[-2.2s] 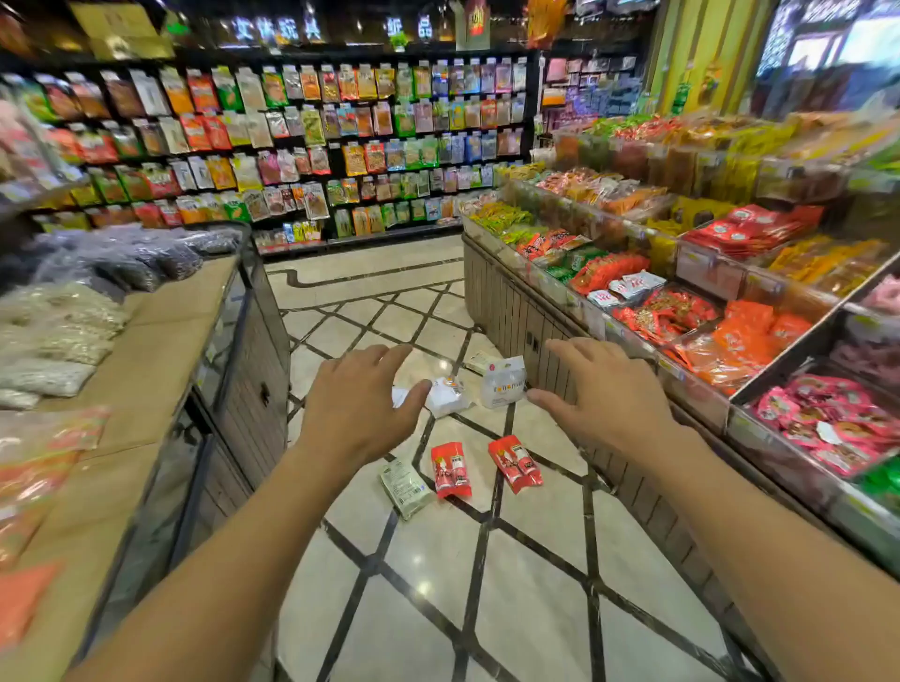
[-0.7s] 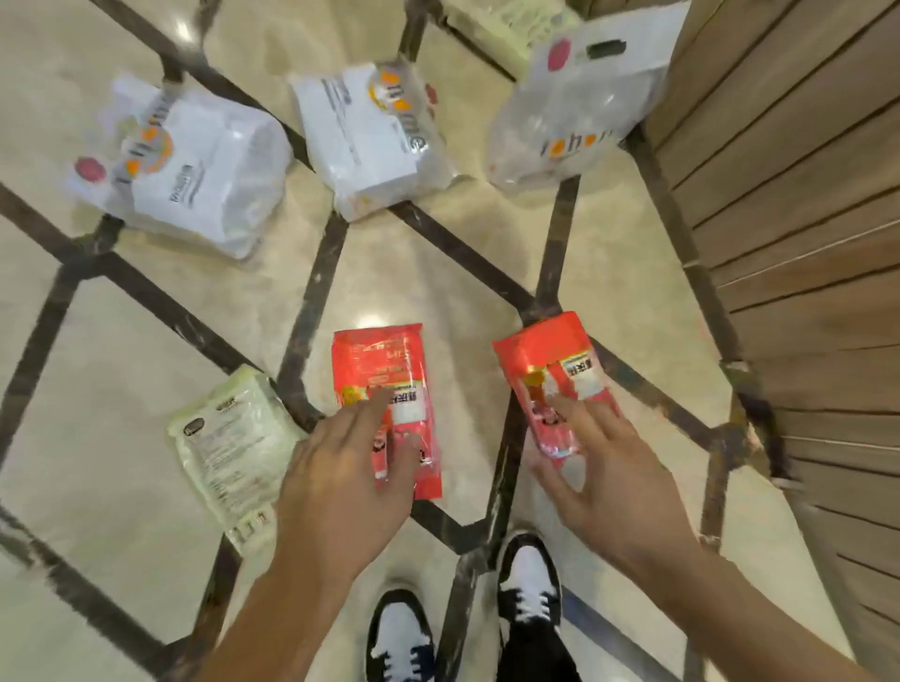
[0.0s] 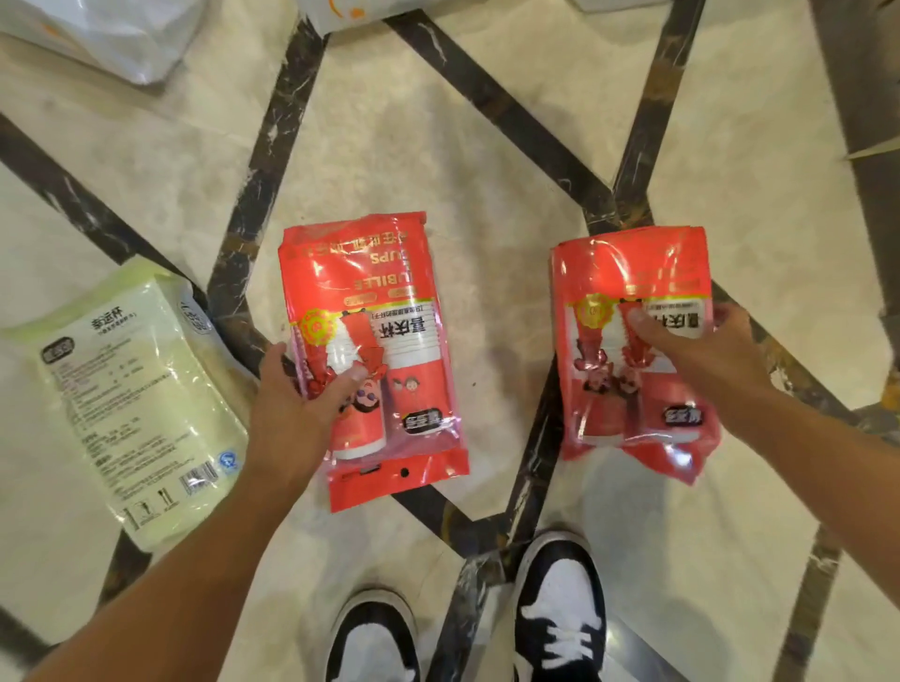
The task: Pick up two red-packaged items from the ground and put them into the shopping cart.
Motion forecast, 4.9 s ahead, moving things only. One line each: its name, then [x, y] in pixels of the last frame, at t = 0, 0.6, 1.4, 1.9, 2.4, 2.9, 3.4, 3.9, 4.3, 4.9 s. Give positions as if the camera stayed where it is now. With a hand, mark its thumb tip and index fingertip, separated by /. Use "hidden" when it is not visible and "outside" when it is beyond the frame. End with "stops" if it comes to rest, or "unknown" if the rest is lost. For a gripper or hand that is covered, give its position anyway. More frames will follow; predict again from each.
red pack of paper cups: [636, 349] [701, 353] hidden hidden hidden hidden hidden hidden hidden hidden
left hand: [370, 369]/[326, 349] [383, 392]/[285, 271] unknown
right hand: [623, 310]/[677, 313] [755, 243]/[729, 273] unknown

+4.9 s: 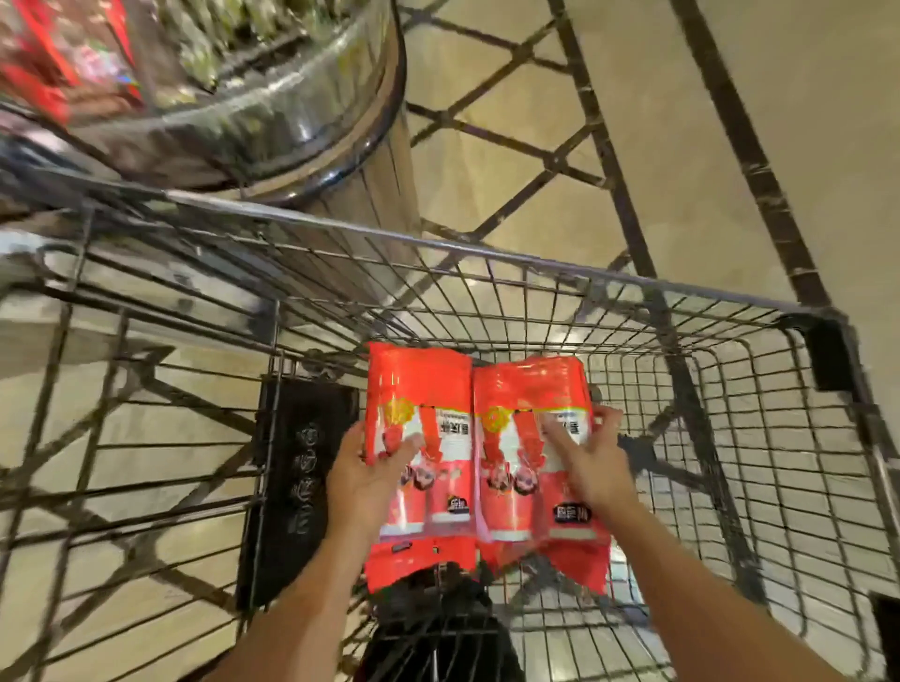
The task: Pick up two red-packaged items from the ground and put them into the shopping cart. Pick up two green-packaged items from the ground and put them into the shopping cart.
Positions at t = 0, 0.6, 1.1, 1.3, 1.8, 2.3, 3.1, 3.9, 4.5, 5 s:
red pack of paper cups: [419, 461] [415, 423] [395, 475] [395, 475] hidden hidden hidden hidden hidden hidden
red pack of paper cups: [537, 464] [510, 443] [496, 534] [496, 534] hidden hidden hidden hidden hidden hidden
left hand: [418, 444]/[395, 435] [420, 441]/[381, 396] [69, 463]/[16, 364] unknown
right hand: [541, 415]/[589, 407] [511, 399]/[555, 397] [377, 354]/[437, 247] unknown

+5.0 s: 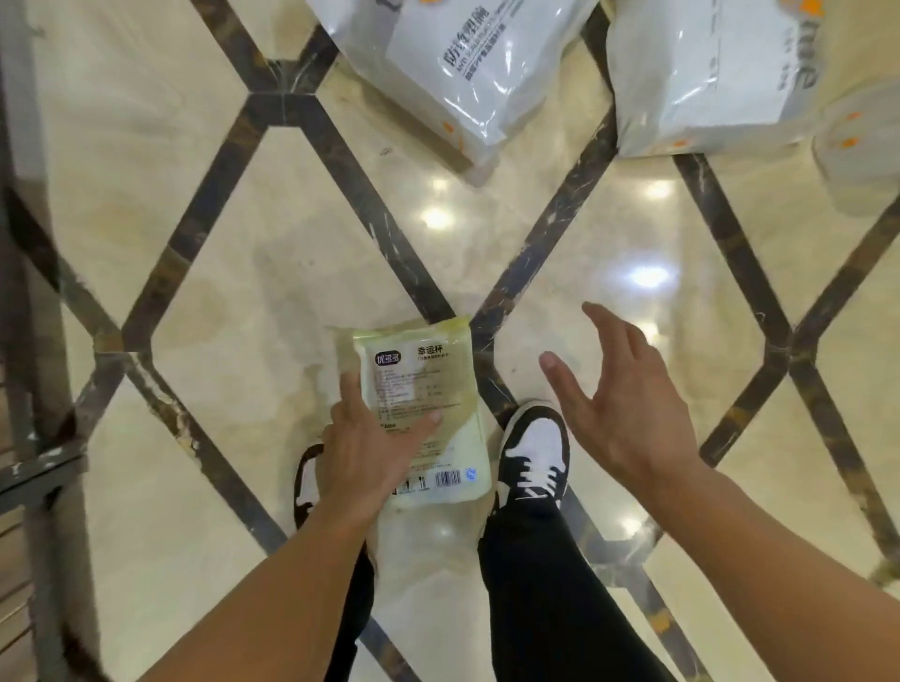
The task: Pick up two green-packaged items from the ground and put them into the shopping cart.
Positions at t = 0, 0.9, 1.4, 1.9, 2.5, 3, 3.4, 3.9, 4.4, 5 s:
light green pack of paper cups: [419, 411] [491, 258] outside outside outside outside outside hidden hidden hidden
left hand: [444, 412]/[352, 367] [551, 233]/[488, 216] outside outside outside outside outside unknown
right hand: [548, 350]/[589, 299] [777, 179]/[817, 120] outside outside outside outside outside unknown

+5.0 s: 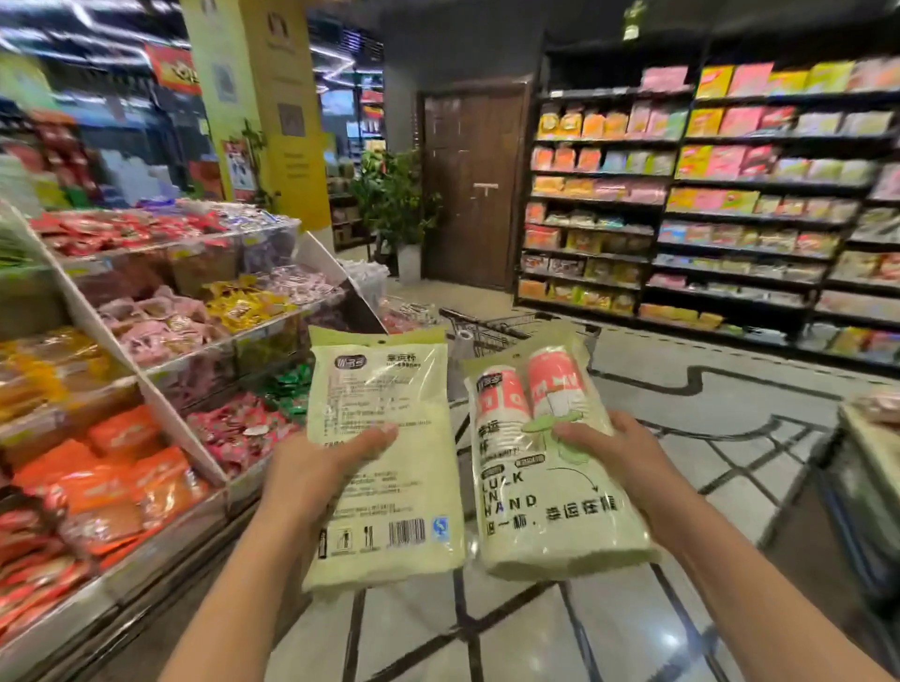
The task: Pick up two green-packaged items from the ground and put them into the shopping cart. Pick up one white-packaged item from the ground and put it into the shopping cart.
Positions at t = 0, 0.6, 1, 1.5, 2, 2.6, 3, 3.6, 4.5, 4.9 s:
light green pack of paper cups: [382, 457] [524, 337] [555, 311] [571, 296] [553, 306] [534, 341] [532, 375] [543, 372] [580, 304] hidden
light green pack of paper cups: [548, 457] [618, 360] [641, 322] [638, 299] [599, 302] [554, 337] [549, 362] [550, 373] [582, 292] hidden
left hand: [394, 437]/[380, 426] [537, 312]/[526, 313] [569, 288]/[556, 294] [582, 280]/[570, 286] [560, 292]/[536, 310] [533, 328]/[525, 349] [532, 353]/[525, 376] [531, 356]/[522, 361] [535, 279]/[510, 283] [585, 284]/[561, 293]
right hand: [551, 440]/[571, 420] [625, 331]/[649, 319] [652, 295]/[669, 292] [651, 276]/[658, 275] [606, 283]/[609, 280] [556, 321]/[553, 321] [548, 341]/[545, 346] [543, 349]/[540, 352] [523, 275]/[502, 260] [535, 289]/[501, 271]

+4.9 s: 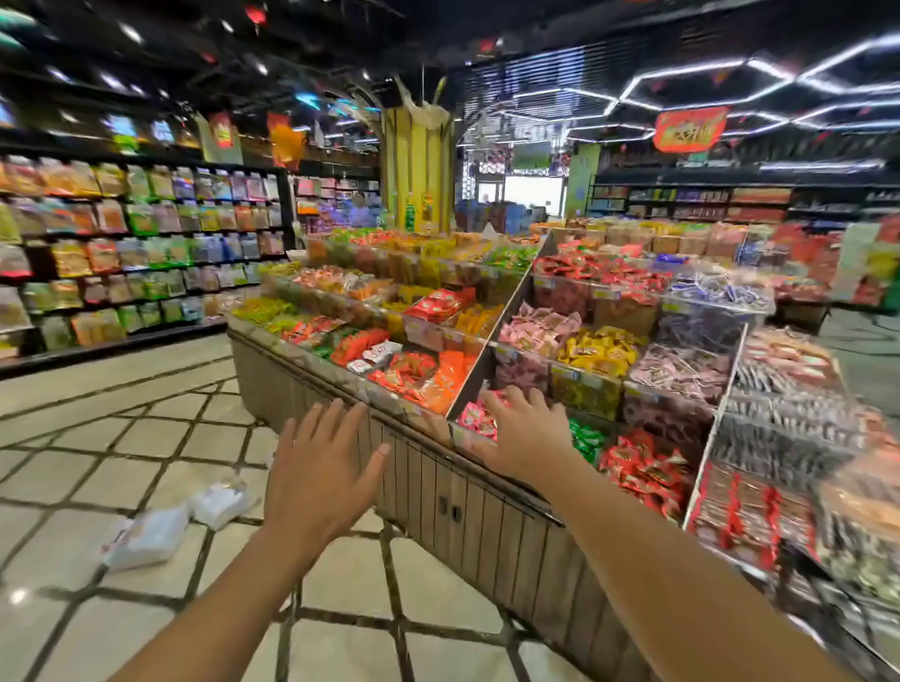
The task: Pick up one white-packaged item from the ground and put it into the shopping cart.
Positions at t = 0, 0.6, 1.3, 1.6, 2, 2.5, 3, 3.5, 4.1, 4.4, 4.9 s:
white tohome pack of plastic bowls: [222, 502] [222, 502] [222, 502] [222, 502] [222, 502] [222, 502] [222, 502] [222, 502] [217, 503] [210, 476] [216, 353]
left hand: [387, 442]/[360, 404] [193, 349]/[169, 330] [152, 309]/[136, 300] [135, 305]/[118, 295] [141, 305]/[126, 296] [152, 317]/[137, 312] [164, 360]/[157, 363] [199, 451]/[192, 454] [211, 490]/[185, 505] [205, 463]/[193, 474] [212, 350]/[205, 352]
right hand: [463, 438]/[484, 387] [260, 347]/[278, 312] [205, 323]/[219, 302] [177, 303]/[186, 284] [181, 303]/[192, 287] [182, 313]/[190, 300] [179, 360]/[186, 355] [213, 444]/[219, 441] [224, 488]/[236, 476] [217, 459]/[228, 457] [225, 343]/[238, 338]

